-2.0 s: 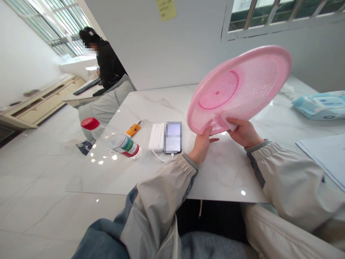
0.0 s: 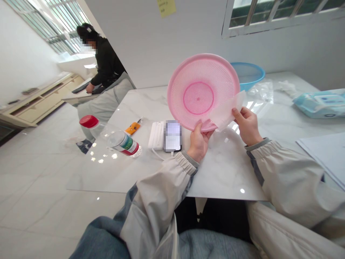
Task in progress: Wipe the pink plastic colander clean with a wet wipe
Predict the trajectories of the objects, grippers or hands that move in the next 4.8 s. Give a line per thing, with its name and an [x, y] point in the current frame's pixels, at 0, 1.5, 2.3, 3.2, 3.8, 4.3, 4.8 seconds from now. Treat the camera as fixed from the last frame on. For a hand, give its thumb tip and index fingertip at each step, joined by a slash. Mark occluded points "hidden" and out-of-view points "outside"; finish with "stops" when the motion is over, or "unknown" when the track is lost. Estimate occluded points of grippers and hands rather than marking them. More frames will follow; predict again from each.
pink plastic colander: [203, 94] [206, 94] [216, 91] [197, 91] [193, 87] [213, 79] [235, 79]
white wet wipe: [229, 111] [232, 116] [213, 120] [209, 120] [209, 121] [212, 122] [218, 124]
left hand: [202, 121]/[206, 116] [204, 122]/[207, 121] [207, 118]/[212, 119] [204, 123]/[205, 119] [202, 121]/[203, 119] [210, 122]/[207, 114] [214, 125]/[212, 116]
right hand: [232, 108]/[233, 112] [236, 109]/[239, 110] [217, 128]/[212, 125] [213, 130]/[212, 128] [217, 122]/[215, 131] [218, 121]/[215, 119] [220, 121]/[219, 112]

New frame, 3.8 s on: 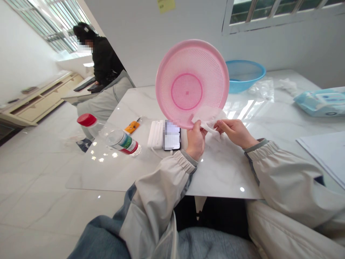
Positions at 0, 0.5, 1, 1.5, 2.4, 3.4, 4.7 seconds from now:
pink plastic colander: [192, 85] [212, 77] [234, 77] [231, 79] [232, 81] [235, 83] [234, 89]
white wet wipe: [208, 119] [212, 121] [217, 123] [218, 123] [221, 121] [224, 122] [235, 114]
left hand: [201, 120]/[202, 117] [209, 121]/[206, 113] [213, 124]/[211, 114] [215, 124]/[213, 115] [215, 125]/[215, 121] [217, 121]/[218, 121] [209, 120]/[206, 114]
right hand: [216, 121]/[214, 130] [217, 120]/[214, 118] [219, 120]/[218, 111] [221, 118]/[222, 110] [222, 117]/[224, 109] [221, 117]/[220, 113] [235, 109]/[238, 107]

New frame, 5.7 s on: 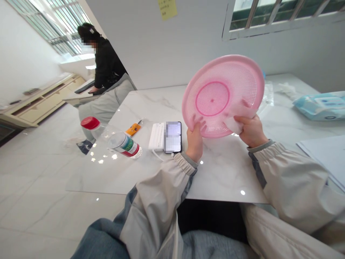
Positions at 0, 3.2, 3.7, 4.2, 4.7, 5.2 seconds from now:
pink plastic colander: [222, 96] [232, 96] [233, 96] [235, 94] [227, 95] [233, 88]
right hand: [233, 117]/[240, 108] [231, 116]/[231, 110] [234, 115]/[238, 110] [235, 115]/[240, 109] [232, 116]/[236, 110] [227, 119]/[229, 113]

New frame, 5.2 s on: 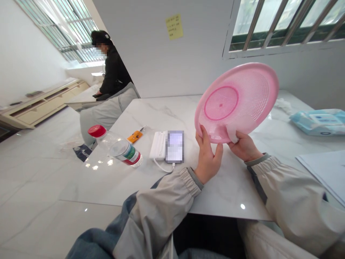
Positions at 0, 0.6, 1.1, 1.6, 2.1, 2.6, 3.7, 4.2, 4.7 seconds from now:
pink plastic colander: [235, 103] [236, 104] [236, 105] [240, 107] [244, 106] [243, 108] [243, 107] [238, 108] [231, 105]
white wet wipe: [233, 132] [238, 130] [238, 130] [241, 130] [245, 129] [245, 129] [247, 129] [245, 130] [237, 133]
left hand: [221, 144]/[203, 124] [220, 144]/[207, 123] [212, 136]/[191, 118] [213, 138]/[197, 119] [210, 134]/[205, 123] [208, 133]/[204, 130] [218, 139]/[214, 139] [229, 150]/[225, 150] [232, 151]/[226, 154]
right hand: [229, 130]/[231, 125] [237, 125]/[239, 120] [236, 126]/[237, 120] [238, 127]/[242, 122] [242, 126]/[246, 121] [243, 126]/[246, 122] [245, 126]/[248, 119] [243, 125]/[244, 119] [231, 128]/[232, 122]

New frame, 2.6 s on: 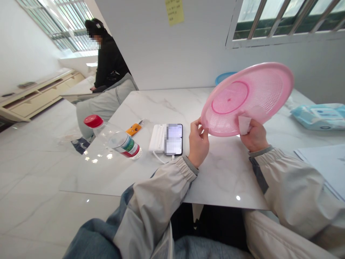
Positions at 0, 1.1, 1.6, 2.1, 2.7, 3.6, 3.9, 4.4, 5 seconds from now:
pink plastic colander: [245, 99] [245, 99] [240, 100] [232, 96] [235, 89] [245, 87] [255, 88] stops
white wet wipe: [246, 122] [248, 122] [245, 123] [237, 126] [231, 129] [237, 123] [244, 121] [237, 123] [234, 124]
left hand: [208, 125]/[204, 122] [218, 131]/[214, 132] [229, 143]/[224, 143] [231, 144]/[225, 147] [228, 140]/[225, 142] [225, 134]/[222, 145] [214, 125]/[213, 133] [223, 134]/[222, 146] [223, 132]/[221, 144]
right hand: [243, 119]/[247, 115] [246, 119]/[249, 111] [243, 118]/[245, 111] [232, 120]/[232, 115] [227, 126]/[227, 130] [232, 120]/[232, 118] [241, 117]/[246, 112] [232, 121]/[230, 117] [229, 121]/[225, 119]

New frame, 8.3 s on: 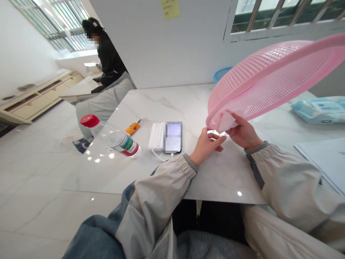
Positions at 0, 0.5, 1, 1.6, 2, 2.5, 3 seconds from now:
pink plastic colander: [267, 81] [253, 91] [247, 85] [239, 90] [235, 97] [236, 96] [235, 93]
white wet wipe: [227, 122] [217, 124] [211, 121] [207, 125] [201, 125] stops
left hand: [229, 135]/[219, 130] [216, 127]/[217, 131] [210, 123]/[208, 127] [212, 124]/[211, 124] [208, 125]/[206, 123] [210, 125]/[208, 122] [212, 124]/[210, 121]
right hand: [230, 112]/[226, 111] [225, 117]/[219, 117] [227, 117]/[225, 112] [223, 119]/[221, 115] [243, 107]/[241, 107] [242, 107]/[238, 105] [235, 110]/[232, 107]

